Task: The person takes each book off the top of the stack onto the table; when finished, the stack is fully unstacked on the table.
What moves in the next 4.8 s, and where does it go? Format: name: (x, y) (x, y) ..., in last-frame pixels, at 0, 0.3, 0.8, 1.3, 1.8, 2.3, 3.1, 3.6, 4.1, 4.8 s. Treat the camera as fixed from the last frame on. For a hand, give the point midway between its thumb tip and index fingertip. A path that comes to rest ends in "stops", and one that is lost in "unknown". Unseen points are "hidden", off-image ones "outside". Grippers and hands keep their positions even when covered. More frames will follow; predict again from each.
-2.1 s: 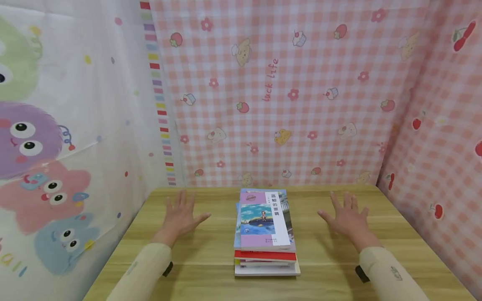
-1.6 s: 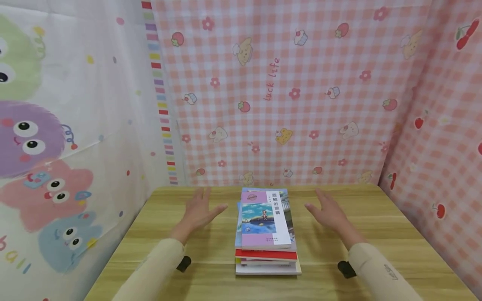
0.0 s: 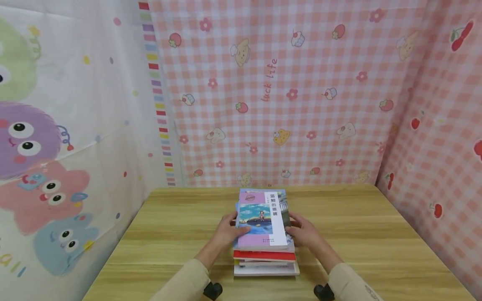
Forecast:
lilac book with whale cover: (262, 217) (255, 218) (244, 219) (213, 195) (213, 198) (219, 204) (214, 208) stops
blue fairy-tale book with girl on cover: (285, 220) (285, 220) (285, 220) (285, 220) (285, 220) (285, 220) (285, 220) (263, 220) (259, 221) (254, 220)
left hand: (243, 216) (240, 216) (228, 213) (199, 195) (200, 198) (202, 200) (229, 210) (239, 220) (234, 219) (230, 218)

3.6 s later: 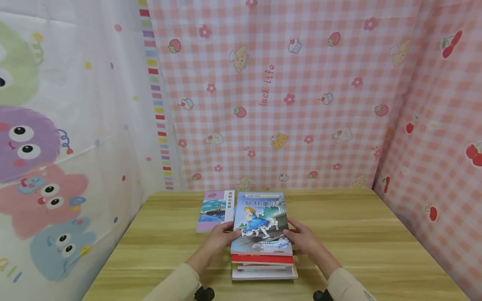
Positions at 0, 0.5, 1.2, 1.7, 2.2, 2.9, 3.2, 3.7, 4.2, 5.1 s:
blue fairy-tale book with girl on cover: (261, 222) (257, 223) (252, 222) (235, 208) (202, 198) (174, 202) (173, 212) stops
red book: (262, 259) (262, 259) (262, 259) (262, 259) (262, 259) (262, 259) (262, 259) (262, 259) (262, 259) (245, 228)
left hand: (238, 223) (233, 222) (228, 221) (213, 212) (183, 204) (155, 207) (152, 213) (179, 200) (227, 212) (233, 221)

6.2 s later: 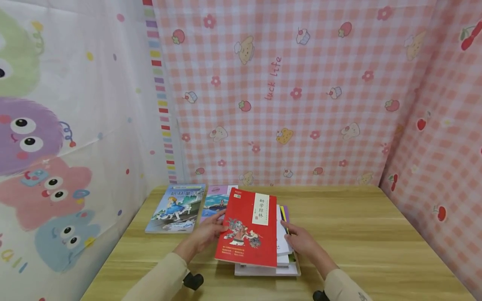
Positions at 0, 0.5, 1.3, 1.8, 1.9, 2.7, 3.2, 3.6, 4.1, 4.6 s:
red book: (249, 227) (240, 223) (214, 222) (206, 261) (206, 264) (205, 267) (208, 271) stops
light blue book with field cover: (282, 236) (282, 236) (282, 236) (282, 236) (282, 236) (282, 236) (282, 236) (282, 236) (264, 233) (262, 234)
left hand: (227, 214) (218, 210) (191, 212) (186, 248) (186, 252) (183, 258) (199, 232) (220, 222) (239, 220) (241, 223)

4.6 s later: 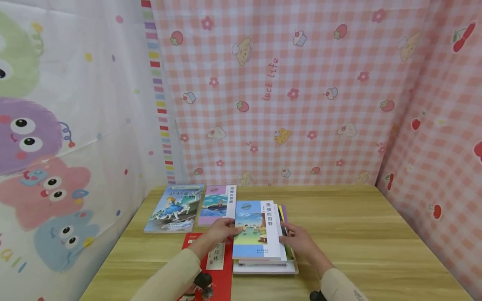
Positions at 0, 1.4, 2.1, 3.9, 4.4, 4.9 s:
light blue book with field cover: (256, 228) (241, 227) (221, 225) hidden hidden hidden
left hand: (239, 222) (225, 213) (205, 213) unknown

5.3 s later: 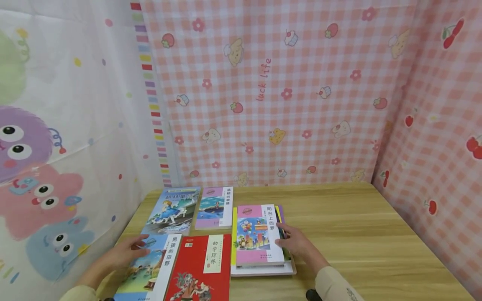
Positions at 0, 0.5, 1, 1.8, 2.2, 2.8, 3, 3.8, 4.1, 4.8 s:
pink book with colorful cover: (258, 233) (258, 233) (258, 233) (258, 233) (261, 233) (266, 232) (268, 231) (280, 224) hidden hidden
left hand: (154, 239) (184, 224) (220, 221) (235, 228) (239, 228) (243, 231) stops
right hand: (274, 228) (275, 227) (276, 227) (276, 227) (279, 227) (283, 228) (285, 228) (295, 219) unknown

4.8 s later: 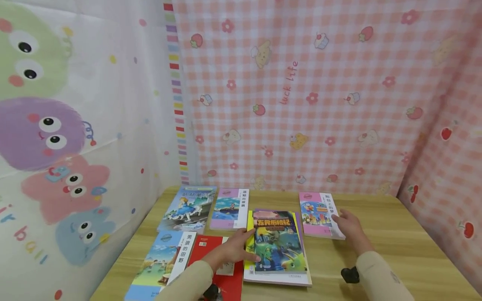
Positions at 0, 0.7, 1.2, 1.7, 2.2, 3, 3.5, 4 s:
dark green comic book: (278, 241) (278, 241) (288, 248) (290, 247) (292, 248) (354, 224) (356, 221) (359, 218)

